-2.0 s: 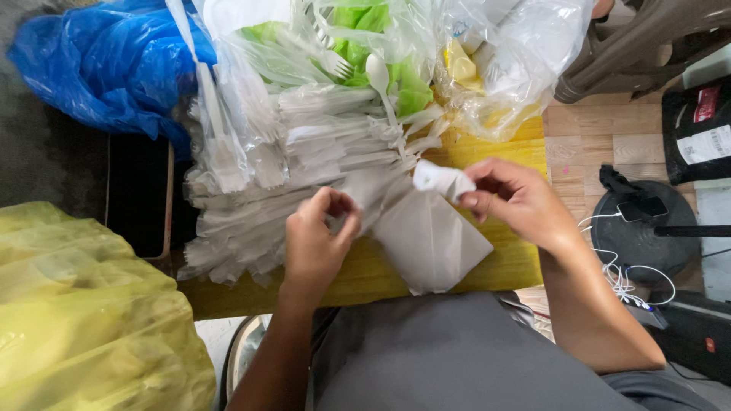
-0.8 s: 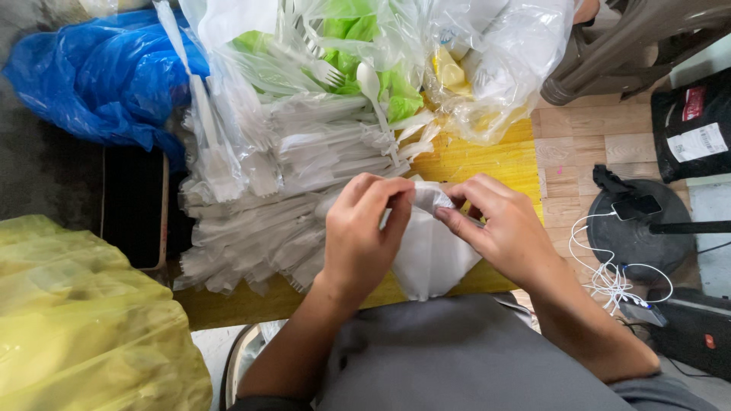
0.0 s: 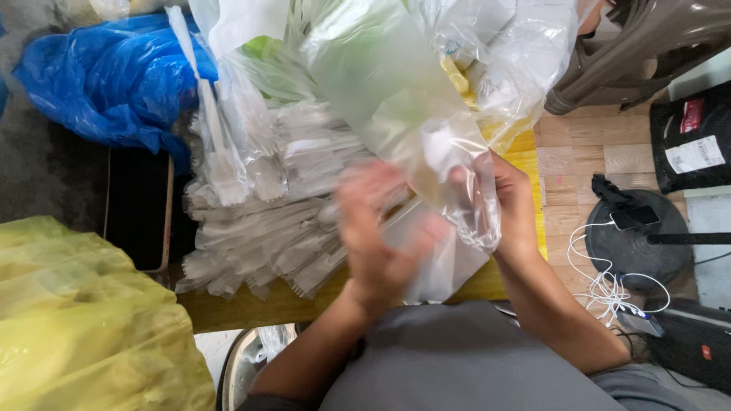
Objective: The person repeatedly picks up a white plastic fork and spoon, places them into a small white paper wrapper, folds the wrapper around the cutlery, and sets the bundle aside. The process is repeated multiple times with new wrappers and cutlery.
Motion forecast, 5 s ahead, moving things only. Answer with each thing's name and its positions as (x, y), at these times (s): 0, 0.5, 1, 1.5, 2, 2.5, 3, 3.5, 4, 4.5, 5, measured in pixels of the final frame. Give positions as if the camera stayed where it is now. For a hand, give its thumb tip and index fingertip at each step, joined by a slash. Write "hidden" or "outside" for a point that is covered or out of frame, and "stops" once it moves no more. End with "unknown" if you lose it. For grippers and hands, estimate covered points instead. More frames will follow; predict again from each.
napkin-wrapped cutlery bundle: (443, 154) (433, 158) (410, 171) (406, 178) (355, 170) (402, 178) (399, 196) (358, 182) (363, 159) (358, 199) (523, 258)
small clear plastic bag: (417, 131) (412, 147) (417, 177) (418, 200) (401, 187) (423, 218) (417, 222) (387, 195) (367, 161) (465, 217) (509, 249)
left hand: (435, 220)/(397, 180) (444, 201)/(441, 187) (420, 186)/(418, 168) (419, 213)/(413, 157) (345, 156)/(357, 146) (414, 174)/(417, 154) (376, 136)/(387, 161) (272, 107)/(297, 152) (470, 200)/(465, 169) (452, 204)/(439, 214) (470, 232)/(476, 217)
right hand: (466, 165)/(458, 172) (444, 175)/(454, 150) (446, 182)/(443, 183) (438, 207)/(431, 190) (501, 187)/(491, 170) (414, 225)/(411, 242) (400, 239)/(403, 254) (436, 223)/(431, 239) (453, 213)/(449, 219) (492, 224)/(489, 215) (477, 160)/(478, 162)

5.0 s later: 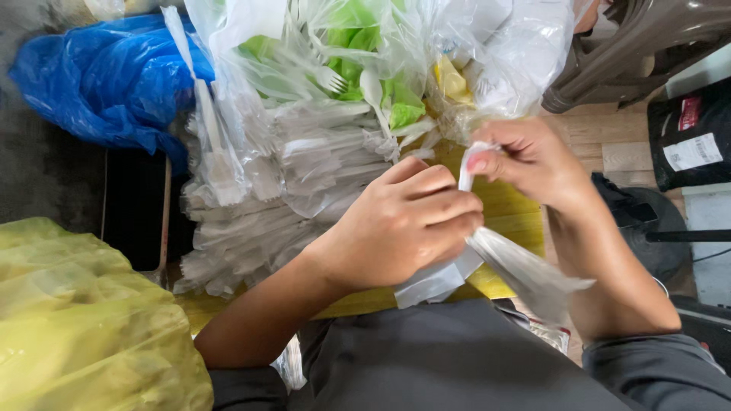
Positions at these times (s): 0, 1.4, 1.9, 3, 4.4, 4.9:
napkin-wrapped cutlery bundle: (516, 263) (486, 162) (437, 267) hidden hidden hidden
small clear plastic bag: (503, 253) (478, 173) (434, 259) (427, 191) hidden hidden
left hand: (463, 237)/(469, 223) (441, 240)/(428, 225) (420, 212)/(417, 205) (401, 201)/(395, 196) (384, 93)/(379, 102) (348, 28)/(348, 31)
right hand: (471, 164)/(473, 166) (454, 233)/(459, 224) (439, 232)/(467, 212) (460, 186)/(502, 181) (461, 192)/(462, 182) (476, 192)/(476, 183)

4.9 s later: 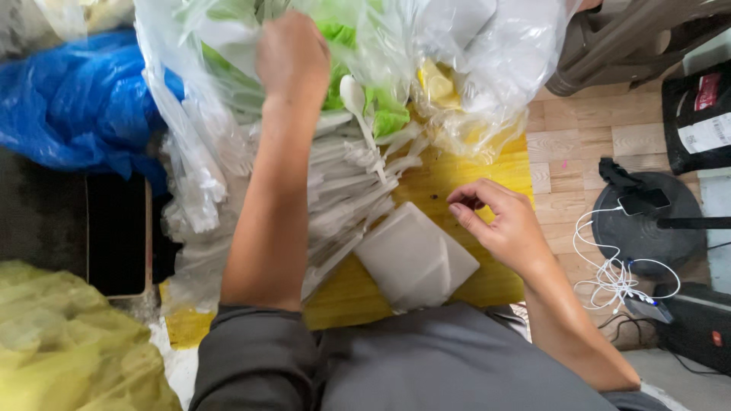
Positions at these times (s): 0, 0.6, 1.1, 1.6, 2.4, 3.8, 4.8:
white plastic spoon: hidden hidden (366, 140) (381, 202) (426, 184) (415, 219) (383, 233)
white plastic fork: (281, 95) (281, 95) (281, 95) (281, 95) hidden (383, 224) (385, 230)
left hand: (317, 37)/(318, 40) (359, 38)/(348, 36) (302, 173)/(295, 171) (351, 223)/(357, 209) (284, 36)/(283, 28) (373, 216)/(362, 191) (360, 199)/(344, 195)
right hand: (454, 210)/(455, 199) (468, 214)/(471, 204) (441, 228)/(435, 222) (388, 231)/(387, 232) (430, 213)/(435, 217) (400, 241)/(394, 241) (399, 245)/(371, 242)

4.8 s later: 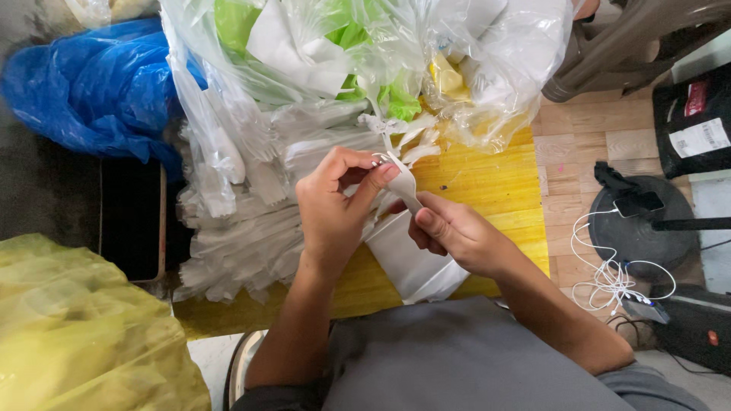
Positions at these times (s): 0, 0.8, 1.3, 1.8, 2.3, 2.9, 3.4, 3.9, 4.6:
white plastic spoon: (411, 201) (417, 183) (417, 189) (486, 153) (514, 152) (527, 132) (476, 132) (433, 188) hidden
white plastic fork: (411, 200) (423, 188) (418, 191) (487, 153) (518, 150) (521, 133) (466, 133) (431, 189) hidden
white paper napkin: hidden hidden hidden hidden hidden (459, 161) (416, 160) (397, 174) (383, 165)
left hand: (391, 164)/(375, 160) (393, 164)/(399, 141) (404, 177)/(403, 145) (445, 78)/(456, 79) (491, 15)/(489, 2) (433, 163)/(430, 165) (420, 206)/(429, 167) (396, 189)/(401, 167) (393, 203)/(389, 174)
right hand: (427, 212)/(395, 215) (431, 198)/(437, 198) (432, 203)/(422, 200) (493, 170)/(495, 165) (521, 168)/(520, 167) (506, 167)/(499, 137) (447, 156)/(448, 162) (426, 198)/(442, 187) (411, 187)/(424, 181)

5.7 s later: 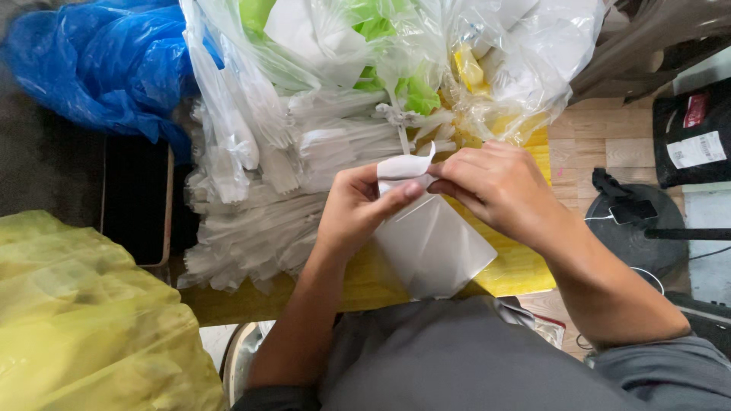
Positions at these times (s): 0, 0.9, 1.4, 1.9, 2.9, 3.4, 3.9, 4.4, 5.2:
white paper napkin: (407, 174) (423, 191) (465, 165) (416, 302) (450, 224) (456, 216) (460, 193) (446, 150) (442, 152)
small clear plastic bag: hidden hidden (434, 247) (415, 234) (432, 230) (441, 230) (417, 161) (439, 153) (424, 152)
left hand: (412, 189)/(416, 174) (420, 194)/(420, 176) (391, 259)/(383, 246) (422, 222)/(397, 221) (437, 194)/(434, 194) (449, 197)/(438, 194) (462, 189)/(458, 182) (503, 227)/(494, 221) (465, 207)/(461, 185)
right hand: (435, 192)/(435, 173) (434, 218)/(421, 179) (491, 192)/(488, 179) (455, 300)/(446, 285) (483, 257)/(481, 237) (463, 237)/(470, 225) (470, 207)/(466, 202) (466, 183)/(477, 164) (463, 193)/(473, 160)

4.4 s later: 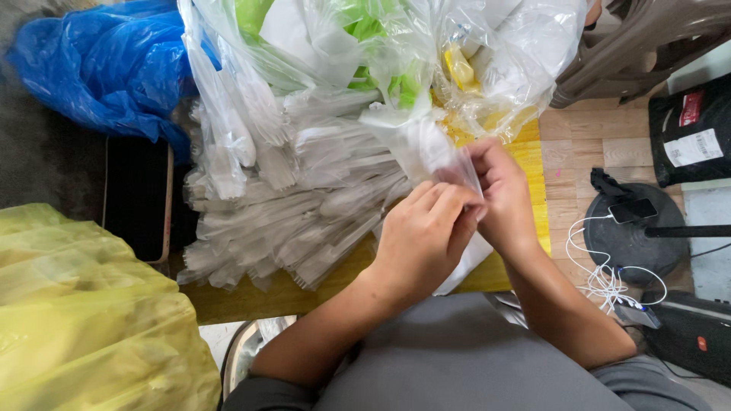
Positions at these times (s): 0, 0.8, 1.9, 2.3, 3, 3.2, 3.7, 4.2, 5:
white paper napkin: (432, 146) (428, 148) (406, 159) (342, 131) (387, 183) (369, 175) (321, 156) (354, 185) (526, 234)
small clear plastic bag: (425, 148) (412, 148) (425, 191) (388, 166) (410, 218) (404, 211) (378, 181) (450, 193) (510, 227)
left hand: (483, 216)/(475, 210) (449, 199)/(446, 178) (408, 165)/(408, 157) (345, 139)/(345, 122) (370, 120)/(382, 170) (315, 103)/(352, 158) (262, 88)/(295, 120) (486, 207)/(449, 185) (490, 215)/(506, 201)
right hand: (451, 177)/(462, 159) (449, 187)/(459, 155) (438, 201)/(440, 189) (515, 176)/(505, 146) (407, 228)/(397, 237) (401, 231)/(400, 240) (439, 219)/(428, 234) (467, 217)/(457, 212) (484, 154)/(478, 162)

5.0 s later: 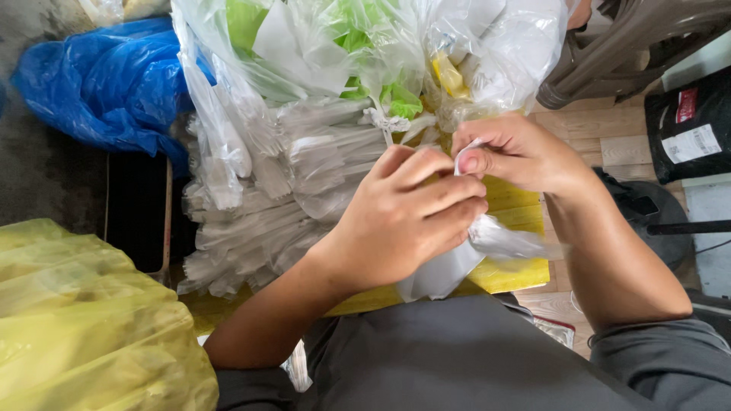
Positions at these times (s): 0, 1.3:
white paper napkin: (505, 241) (486, 113)
small clear plastic bag: (491, 234) (473, 133)
left hand: (468, 224)/(480, 210) (438, 202)/(428, 199)
right hand: (464, 164)/(461, 171) (454, 198)/(460, 185)

